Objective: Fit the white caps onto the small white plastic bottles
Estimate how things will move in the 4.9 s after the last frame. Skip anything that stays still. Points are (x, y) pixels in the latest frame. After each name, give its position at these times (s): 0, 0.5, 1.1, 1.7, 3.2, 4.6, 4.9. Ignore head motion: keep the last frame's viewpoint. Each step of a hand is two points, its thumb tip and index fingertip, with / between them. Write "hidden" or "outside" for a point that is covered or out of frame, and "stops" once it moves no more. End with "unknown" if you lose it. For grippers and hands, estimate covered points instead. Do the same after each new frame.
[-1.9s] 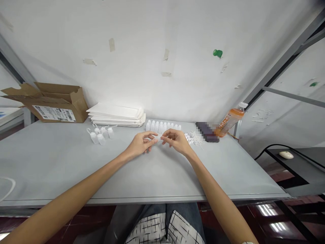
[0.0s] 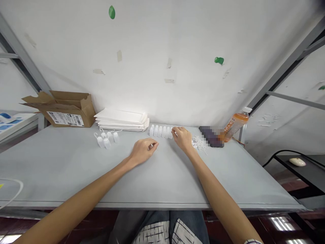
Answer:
small white plastic bottle: (116, 138) (116, 138) (116, 138) (154, 143) (152, 144) (153, 147) (151, 142)
white cap with tether: (115, 134) (115, 134) (134, 136) (151, 139) (157, 143) (158, 145) (156, 139)
left hand: (157, 143)/(157, 148) (125, 117)/(123, 119) (118, 129)/(114, 131) (150, 134)/(148, 136) (157, 143)/(157, 143) (161, 144)/(154, 152) (159, 140)/(157, 144)
right hand: (174, 131)/(172, 132) (178, 130)/(176, 130) (181, 129)/(180, 132) (174, 131)/(173, 136) (160, 142)/(158, 145) (165, 139)/(162, 141) (165, 137)/(163, 135)

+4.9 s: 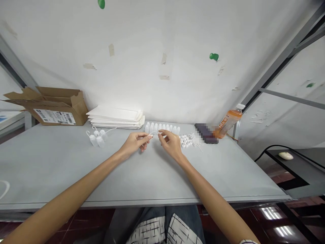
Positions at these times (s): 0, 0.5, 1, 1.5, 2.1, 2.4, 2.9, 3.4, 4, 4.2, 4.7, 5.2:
white cap with tether: (151, 136) (152, 139) (152, 141) (154, 141) stops
left hand: (154, 137)/(152, 142) (154, 142)/(154, 138) (155, 144)/(151, 142) (155, 146)/(153, 143) (157, 143)/(156, 143) (156, 143)/(156, 143) (155, 141)/(156, 144) (152, 138)/(154, 143) (153, 138)/(154, 141) (153, 138)/(153, 141) (156, 143)/(153, 141) (156, 141)/(153, 142)
right hand: (160, 135)/(158, 133) (157, 136)/(159, 146) (154, 140)/(154, 146) (152, 140)/(153, 145) (153, 139)/(157, 147) (153, 139)/(158, 147) (153, 140)/(156, 145) (154, 142)/(153, 140) (158, 141)/(153, 139) (160, 141)/(155, 139) (157, 139)/(156, 143) (154, 142)/(154, 143)

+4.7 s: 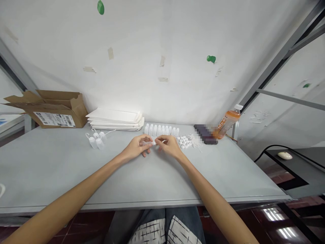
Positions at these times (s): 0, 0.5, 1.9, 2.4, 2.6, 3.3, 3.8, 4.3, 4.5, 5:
left hand: (155, 144)/(153, 143) (155, 143)/(153, 143) (154, 141)/(152, 144) (155, 141)/(152, 145) (155, 141)/(152, 146) (155, 142)/(153, 141) (156, 143)/(154, 143) (154, 140)/(154, 142) (154, 138)/(153, 144) (153, 137)/(153, 143)
right hand: (156, 140)/(155, 144) (153, 143)/(154, 144) (178, 136)/(178, 136) (177, 141)/(178, 141) (179, 141)/(178, 140) (159, 143)/(157, 141) (162, 142)/(160, 144) (161, 143)/(159, 142) (154, 146)/(153, 144) (158, 143)/(155, 143)

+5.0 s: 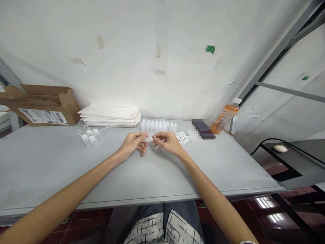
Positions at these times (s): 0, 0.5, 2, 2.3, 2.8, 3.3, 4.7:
small white plastic bottle: (147, 139) (148, 140) (148, 140) (148, 139) (147, 138) (166, 127) (170, 128)
white cap with tether: (154, 139) (193, 126) hidden hidden hidden hidden hidden
left hand: (149, 133)/(150, 139) (152, 138)/(153, 139) (152, 140)/(153, 136) (152, 139)/(151, 129) (152, 139)/(153, 131) (151, 140)/(153, 140) (113, 111)/(115, 114)
right hand: (155, 139)/(152, 140) (193, 127)/(192, 126) (163, 137)/(162, 137) (155, 138)/(156, 139) (154, 137)/(155, 137) (176, 123)/(174, 122) (175, 121)/(173, 122)

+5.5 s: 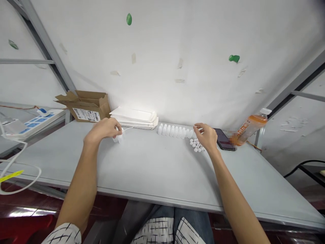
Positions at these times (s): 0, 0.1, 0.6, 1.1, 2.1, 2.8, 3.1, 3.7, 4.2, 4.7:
small white plastic bottle: (121, 139) (125, 138) (170, 147) (164, 142) (167, 144) (166, 146) (165, 145) (166, 146) stops
white cap with tether: (120, 135) (124, 134) (167, 144) (162, 138) (164, 139) (163, 142) (162, 142) (163, 142) stops
left hand: (122, 133)/(120, 133) (126, 132)/(126, 133) (168, 143)/(169, 145) (162, 135)/(163, 135) (160, 135)/(162, 137) (160, 137)/(161, 141) (157, 137)/(160, 141) (162, 137)/(161, 140) (162, 138)/(161, 140) (162, 138)/(163, 137)
right hand: (196, 128)/(194, 127) (196, 128)/(194, 127) (176, 133)/(176, 140) (164, 146)/(162, 140) (168, 149)/(177, 149) (168, 150)/(176, 151) (167, 150)/(177, 150) (168, 151)/(172, 155) stops

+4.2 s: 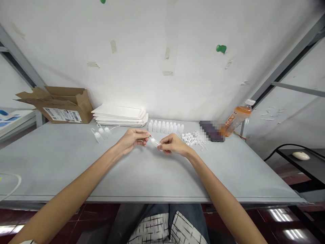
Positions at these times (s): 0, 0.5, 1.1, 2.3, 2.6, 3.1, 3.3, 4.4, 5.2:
small white plastic bottle: (156, 144) (158, 143) (158, 142) (152, 139) stops
white cap with tether: (153, 140) (154, 140) (155, 138) (151, 133) (157, 138) stops
left hand: (151, 135)/(151, 137) (151, 135)/(152, 134) (152, 134)/(151, 136) (156, 137)/(153, 135) (158, 140)/(158, 138) (158, 141)/(158, 139) (158, 140)/(157, 139) (156, 139)/(156, 137) (155, 138)/(152, 146)
right hand: (158, 148)/(162, 152) (160, 147)/(164, 152) (159, 146)/(161, 151) (157, 138)/(159, 145) (159, 135)/(161, 138) (158, 137)/(162, 145) (157, 137)/(162, 145) (157, 137)/(157, 139) (156, 140)/(156, 140)

